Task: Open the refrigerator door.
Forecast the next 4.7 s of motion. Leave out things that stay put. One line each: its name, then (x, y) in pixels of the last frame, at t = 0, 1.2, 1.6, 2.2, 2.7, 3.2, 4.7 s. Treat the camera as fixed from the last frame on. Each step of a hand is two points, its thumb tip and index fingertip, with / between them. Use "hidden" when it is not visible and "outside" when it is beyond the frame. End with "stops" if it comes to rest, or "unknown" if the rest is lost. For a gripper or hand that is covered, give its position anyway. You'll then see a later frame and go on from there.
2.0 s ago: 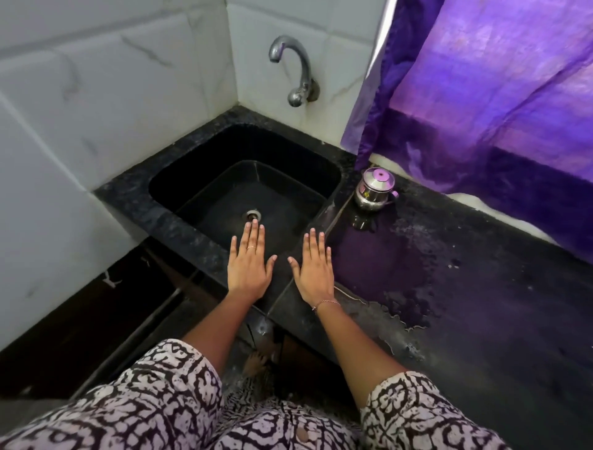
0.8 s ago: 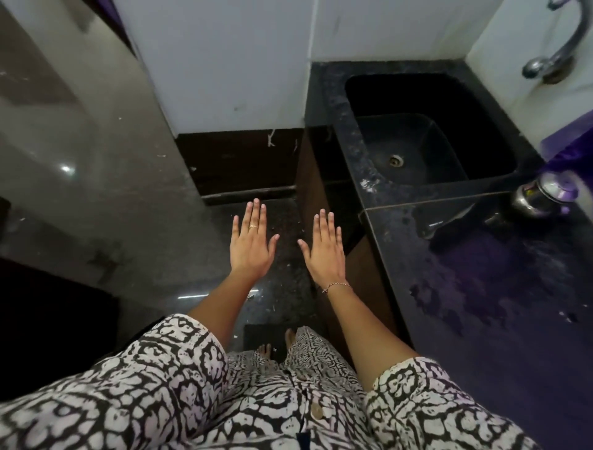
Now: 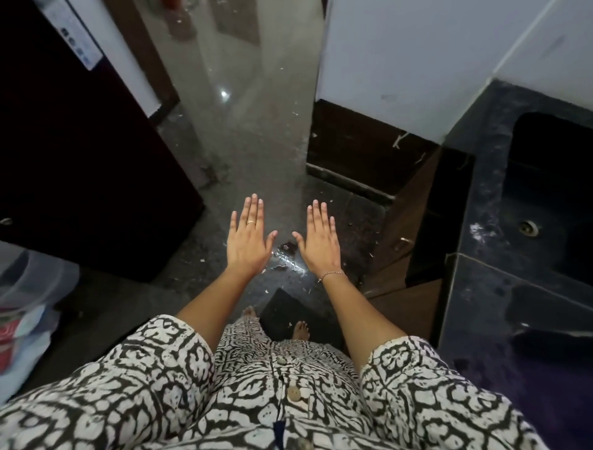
maroon refrigerator door: (79, 158) (79, 158) (79, 158) (79, 158) outside outside outside
left hand: (275, 229)/(256, 200) (77, 216)/(35, 203) (16, 219)/outside outside outside outside outside
right hand: (295, 231)/(313, 206) (91, 215)/(96, 182) (19, 212)/(21, 176) outside outside outside outside

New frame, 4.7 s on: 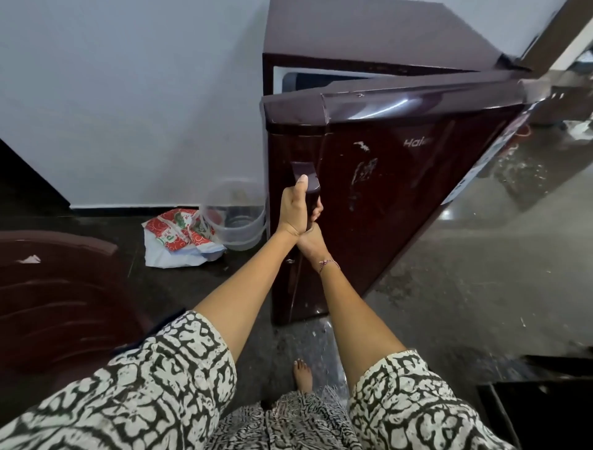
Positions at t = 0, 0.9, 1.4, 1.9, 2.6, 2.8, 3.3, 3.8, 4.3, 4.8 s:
maroon refrigerator door: (380, 190) (396, 218) (413, 225) (418, 245) (417, 255) (432, 253) (457, 264) (465, 267) (471, 263) (464, 260)
left hand: (308, 174)/(322, 204) (384, 251)/(386, 278) (459, 309)/(450, 315) (430, 339)/(421, 317) (475, 341)/(459, 292) (507, 359)/(513, 314) outside outside outside (525, 363)/(534, 318)
right hand: (289, 236)/(290, 236) (332, 295)/(338, 292) (401, 322)/(417, 311) (499, 329)/(528, 296) (534, 316)/(524, 309) outside/(592, 331) outside outside outside outside

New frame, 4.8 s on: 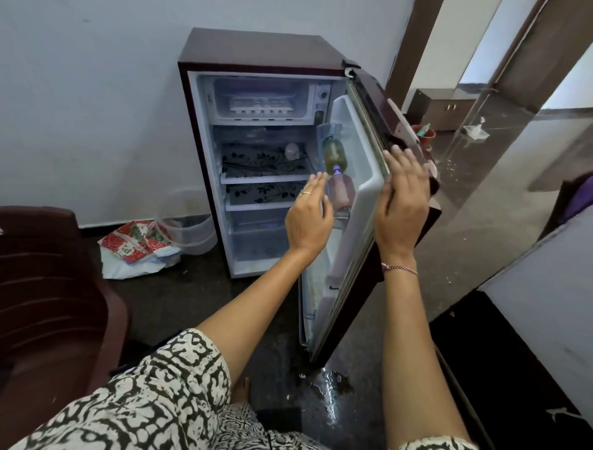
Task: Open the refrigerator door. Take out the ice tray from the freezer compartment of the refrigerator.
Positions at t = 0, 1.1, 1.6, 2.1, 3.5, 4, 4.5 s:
maroon refrigerator door: (361, 209) (392, 206) stops
left hand: (323, 196)/(324, 172) (246, 170)/(237, 147) (241, 162)/(228, 142) (243, 134)/(231, 116) unknown
right hand: (395, 174)/(391, 151) (255, 169)/(267, 156) (251, 164)/(261, 152) (249, 132)/(257, 125) unknown

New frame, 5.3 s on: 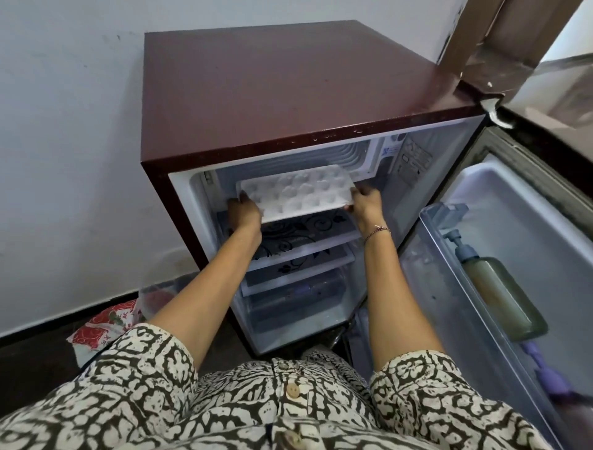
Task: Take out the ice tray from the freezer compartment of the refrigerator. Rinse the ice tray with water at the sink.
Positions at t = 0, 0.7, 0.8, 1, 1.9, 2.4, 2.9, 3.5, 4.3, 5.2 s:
white plastic ice tray: (298, 192) (328, 254) (332, 268) (335, 296) (351, 346) (354, 429) outside outside outside outside
left hand: (241, 191)/(245, 198) (261, 254)/(265, 251) (264, 270)/(265, 265) (264, 301)/(265, 297) (275, 357)/(284, 350) (263, 433)/(273, 419) outside outside outside outside
right hand: (350, 191)/(345, 192) (387, 239)/(379, 248) (390, 250)/(382, 262) (394, 275)/(386, 288) (415, 315)/(403, 333) (431, 391)/(408, 394) outside outside outside unknown

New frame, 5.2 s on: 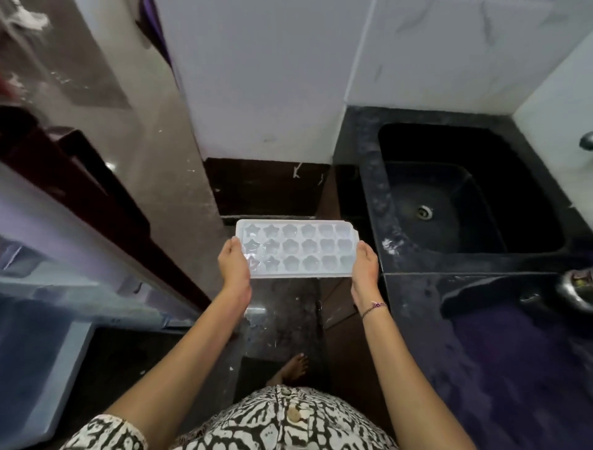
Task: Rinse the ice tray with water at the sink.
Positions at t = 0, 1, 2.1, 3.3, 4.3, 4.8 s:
white plastic ice tray: (296, 248) (430, 193) (485, 179) (499, 164) (477, 135) (479, 136)
left hand: (235, 240)/(250, 242) (390, 157)/(398, 164) (460, 147)/(465, 148) (476, 131)/(483, 121) (479, 140)/(479, 135) (482, 140)/(480, 136)
right hand: (358, 242)/(352, 240) (489, 218)/(473, 218) (517, 214)/(513, 215) (524, 200)/(528, 197) outside outside

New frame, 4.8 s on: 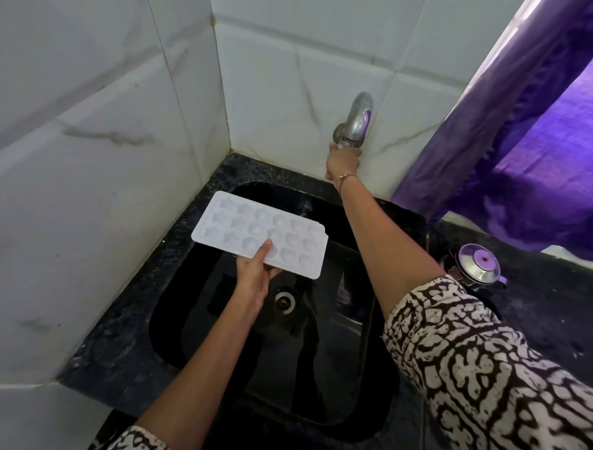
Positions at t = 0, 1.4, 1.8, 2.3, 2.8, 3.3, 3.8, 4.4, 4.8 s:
white plastic ice tray: (260, 235) (271, 220) (276, 220) (275, 218) (275, 206) (273, 207) (277, 206) (290, 217) (286, 216)
left hand: (272, 242)/(259, 229) (285, 229)/(272, 218) (293, 228)/(279, 218) (291, 228)/(277, 217) (292, 216)/(278, 205) (291, 216)/(274, 207) (293, 217)/(279, 208) (306, 228)/(294, 218) (302, 227)/(291, 218)
right hand: (332, 144)/(347, 154) (351, 230)/(336, 213) (345, 227)/(329, 215) (341, 231)/(330, 215) (335, 233)/(324, 216) (338, 236)/(325, 220) (328, 238)/(325, 237) (322, 221)/(327, 213) (317, 221)/(321, 211)

